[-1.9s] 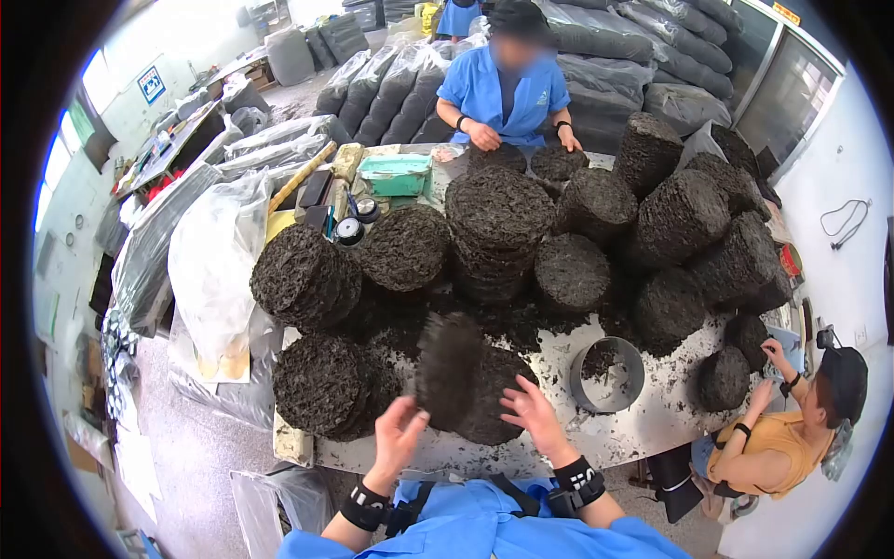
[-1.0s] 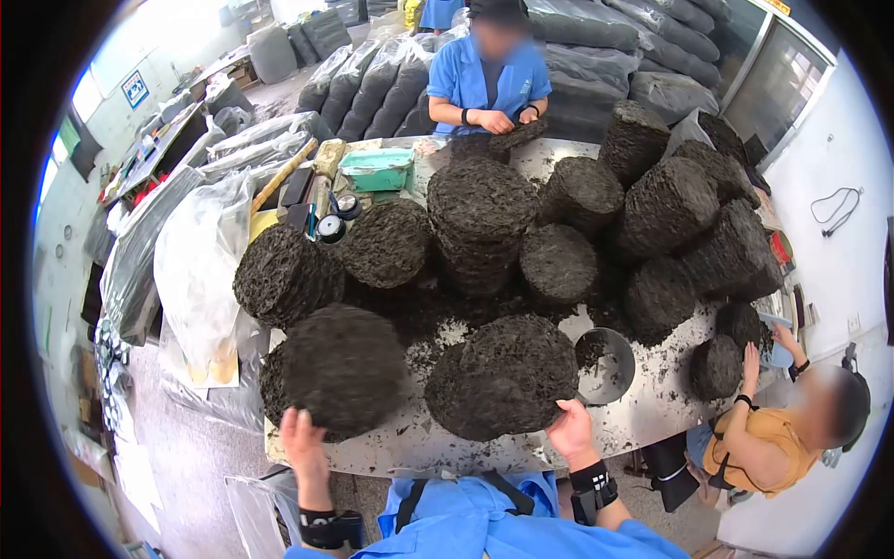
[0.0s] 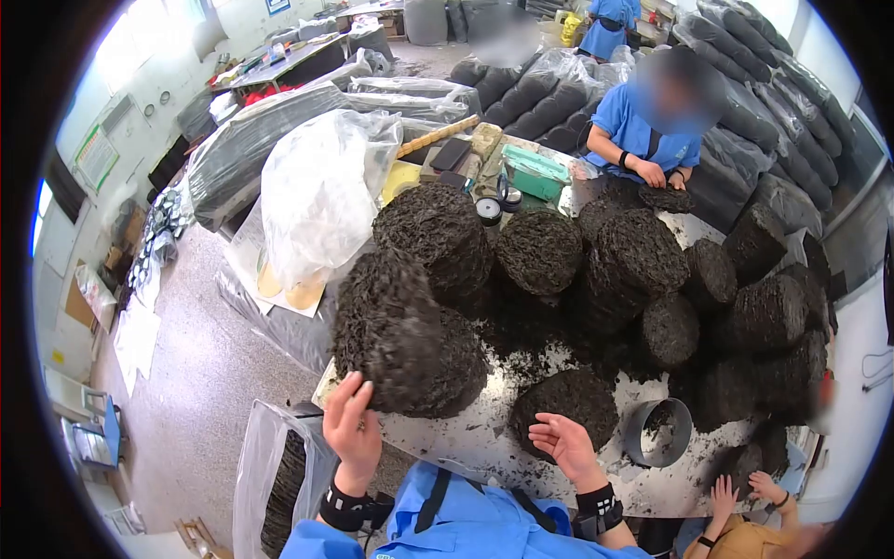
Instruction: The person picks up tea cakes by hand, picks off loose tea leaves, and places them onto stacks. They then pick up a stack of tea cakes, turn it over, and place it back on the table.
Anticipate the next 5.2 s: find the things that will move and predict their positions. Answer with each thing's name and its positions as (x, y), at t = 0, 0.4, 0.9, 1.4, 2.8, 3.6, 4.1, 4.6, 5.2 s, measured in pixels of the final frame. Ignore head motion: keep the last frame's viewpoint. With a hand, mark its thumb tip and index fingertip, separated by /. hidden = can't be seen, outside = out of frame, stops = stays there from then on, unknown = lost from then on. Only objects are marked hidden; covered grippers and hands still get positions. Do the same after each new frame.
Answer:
round dark tea cake: (387, 330) (407, 345) (407, 345) (407, 345) (407, 345) (407, 345) (407, 345) hidden hidden
round dark tea cake: (564, 412) (564, 412) (575, 409) (525, 365) (558, 408) (572, 430) (566, 424) (384, 312) (398, 339)
left hand: (368, 402)/(366, 384) (500, 432)/(505, 423) (538, 440)/(554, 413) (493, 389)/(491, 372) (520, 420)/(520, 387) (563, 424)/(560, 407) (569, 433)/(565, 414) (421, 394)/(420, 371) (546, 462)/(560, 435)
right hand: (555, 421)/(539, 416) (610, 428)/(625, 423) (627, 425)/(616, 421) (584, 434)/(613, 423) (627, 416)/(625, 405) (620, 422)/(637, 405) (614, 421)/(614, 416) (643, 454)/(643, 456) (604, 437)/(611, 433)

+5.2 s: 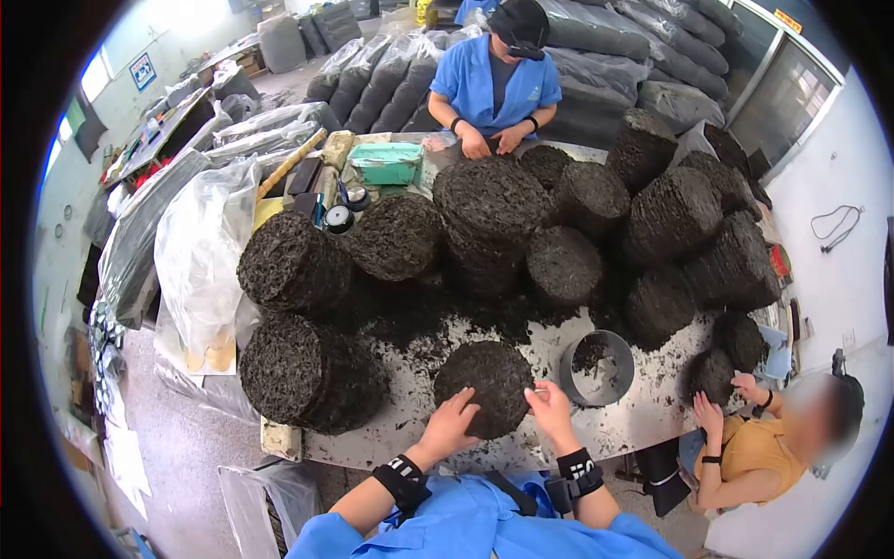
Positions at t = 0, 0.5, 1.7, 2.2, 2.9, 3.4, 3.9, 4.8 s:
round dark tea cake: (483, 389) (483, 389) (442, 353) (516, 417) (534, 430) (522, 424) (529, 420) (531, 434)
left hand: (475, 439)/(476, 408) (480, 439)/(481, 413) (411, 381)/(406, 364) (478, 416)/(477, 383) (501, 434)/(500, 394) (497, 433)/(498, 396) (496, 438)/(500, 401) (508, 442)/(516, 402)
right hand: (524, 396)/(534, 389) (503, 394)/(508, 393) (554, 397)/(569, 376) (555, 382)/(554, 379) (564, 383)/(563, 379) (549, 394)/(548, 386) (566, 379)/(562, 378) (549, 397)/(546, 395)

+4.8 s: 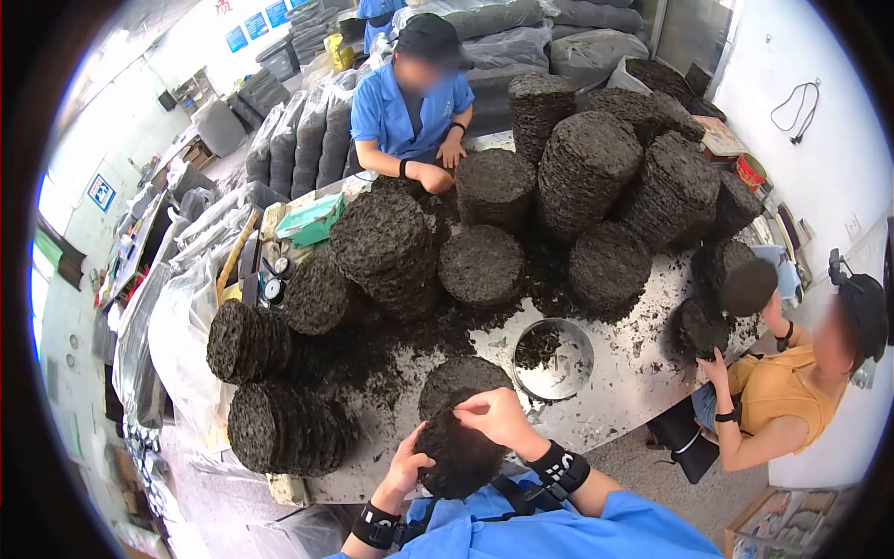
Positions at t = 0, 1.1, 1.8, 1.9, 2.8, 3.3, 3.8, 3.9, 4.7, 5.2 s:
round dark tea cake: (460, 450) (384, 392) (304, 436) (293, 444) (292, 465) (291, 457) (326, 438) (343, 423) (441, 385) (464, 399)
left hand: (432, 462)/(439, 421) (376, 424)/(371, 409) (309, 476)/(299, 464) (302, 485)/(291, 475) (280, 498)/(272, 480) (279, 489)/(273, 471) (315, 471)/(310, 455) (332, 463)/(327, 444) (431, 431)/(422, 402) (488, 447)/(493, 429)
right hand: (458, 413)/(459, 410) (494, 428)/(497, 425) (508, 382)/(507, 373) (450, 418)/(449, 414) (396, 463)/(399, 461) (399, 465)/(405, 461) (478, 396)/(480, 390) (536, 384)/(543, 372) (502, 415)/(502, 408) (513, 399)/(518, 391)

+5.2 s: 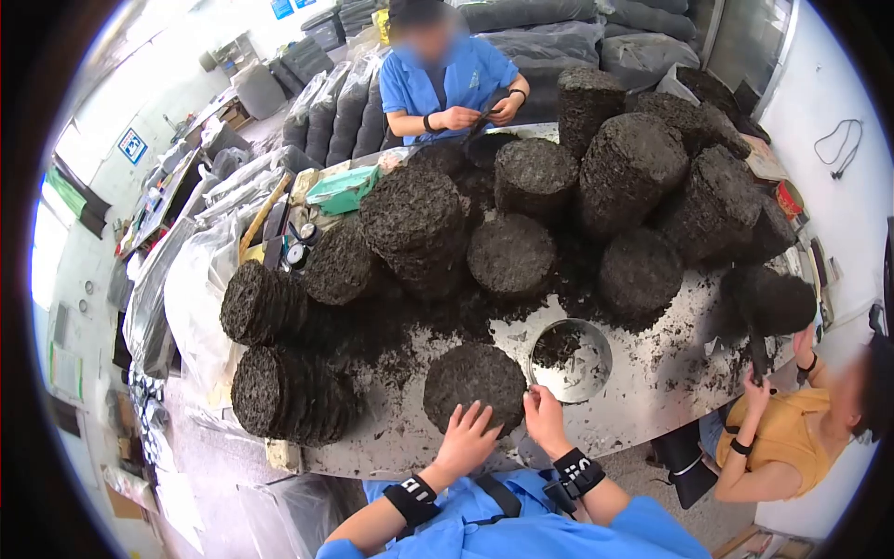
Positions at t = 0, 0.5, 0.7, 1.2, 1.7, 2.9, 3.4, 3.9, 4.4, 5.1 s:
round dark tea cake: (475, 390) (472, 389) (446, 374) (379, 397) (371, 405) (385, 381) (383, 395) (387, 395) (429, 393) (399, 407)
left hand: (492, 442)/(499, 424) (481, 444)/(492, 422) (441, 428)/(440, 404) (346, 428)/(342, 411) (341, 436)/(335, 419) (390, 419)/(361, 398) (376, 430)/(340, 414) (379, 431)/(341, 414) (440, 440)/(423, 404) (381, 440)/(346, 412)
right hand: (524, 397)/(531, 389) (524, 399)/(527, 388) (520, 403)/(522, 389) (483, 415)/(485, 412) (468, 402)/(471, 400) (501, 402)/(514, 388) (508, 403)/(524, 385) (493, 390)/(515, 362) (482, 373)/(472, 376) (477, 379)/(476, 372)

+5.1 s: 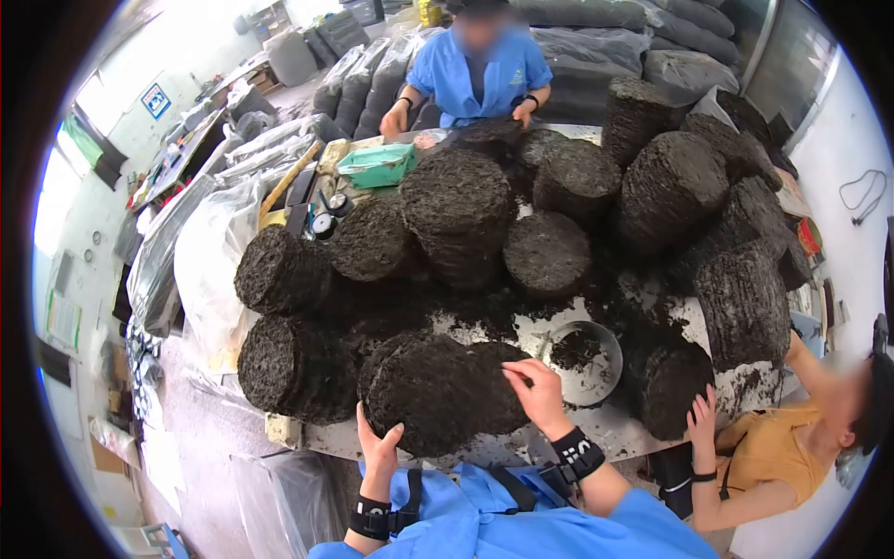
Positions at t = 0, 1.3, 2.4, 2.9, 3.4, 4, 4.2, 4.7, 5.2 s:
round dark tea cake: (420, 394) (453, 409) (271, 362) (255, 369) hidden hidden hidden hidden hidden
stack of dark tea cakes: (299, 370) (299, 370) (299, 370) (299, 370) (295, 383) (336, 399) (350, 405) (351, 408) (351, 413)
left hand: (400, 427)/(364, 395) (423, 436)/(399, 395) (257, 387)/(256, 389) (275, 378)/(263, 361) (263, 419)/(247, 397) (262, 399)/(279, 391) (286, 399)/(305, 397) (279, 392)/(295, 395) (275, 394)/(290, 396)
right hand: (508, 374)/(508, 366) (531, 376)/(532, 374) (480, 399)/(485, 386) (428, 401)/(429, 392) (358, 374)/(359, 371) (422, 375)/(407, 384) (418, 384)/(409, 391) (424, 388)/(416, 387) (430, 405)/(421, 403)

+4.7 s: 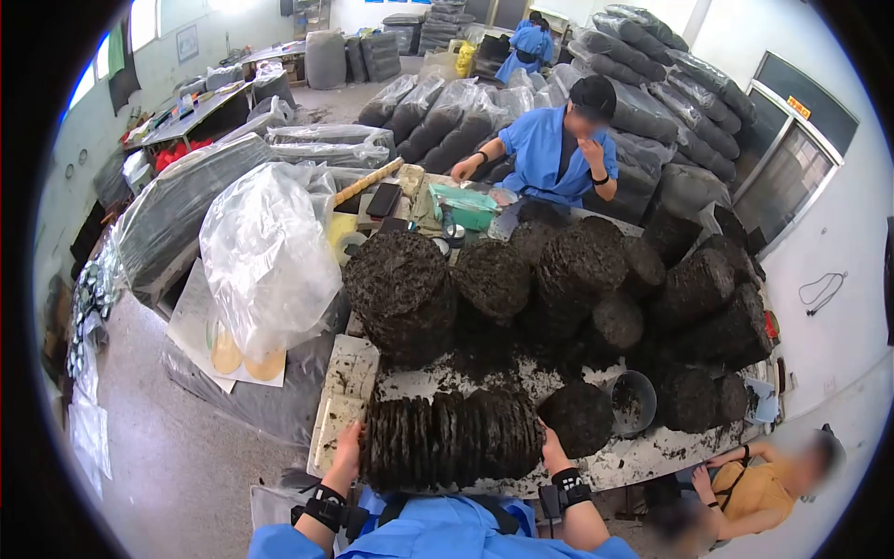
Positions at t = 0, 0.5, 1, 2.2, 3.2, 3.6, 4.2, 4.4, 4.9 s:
stack of dark tea cakes: (451, 440) (450, 445) (444, 440) (395, 420) (398, 392) stops
left hand: (356, 419)/(369, 425) (356, 422)/(368, 424) (351, 420)/(363, 419) (403, 475)/(382, 433) (534, 453)/(540, 442) (560, 451)/(576, 424) (569, 458)/(575, 429) (570, 463)/(577, 434) (568, 464)/(579, 441)
right hand: (538, 418)/(522, 419) (534, 434)/(520, 434) (529, 436)/(519, 435) (459, 449)/(454, 441) (584, 450)/(580, 449) (590, 448)/(590, 444) (583, 448)/(584, 449) (631, 407)/(624, 407) (592, 414)/(590, 409)

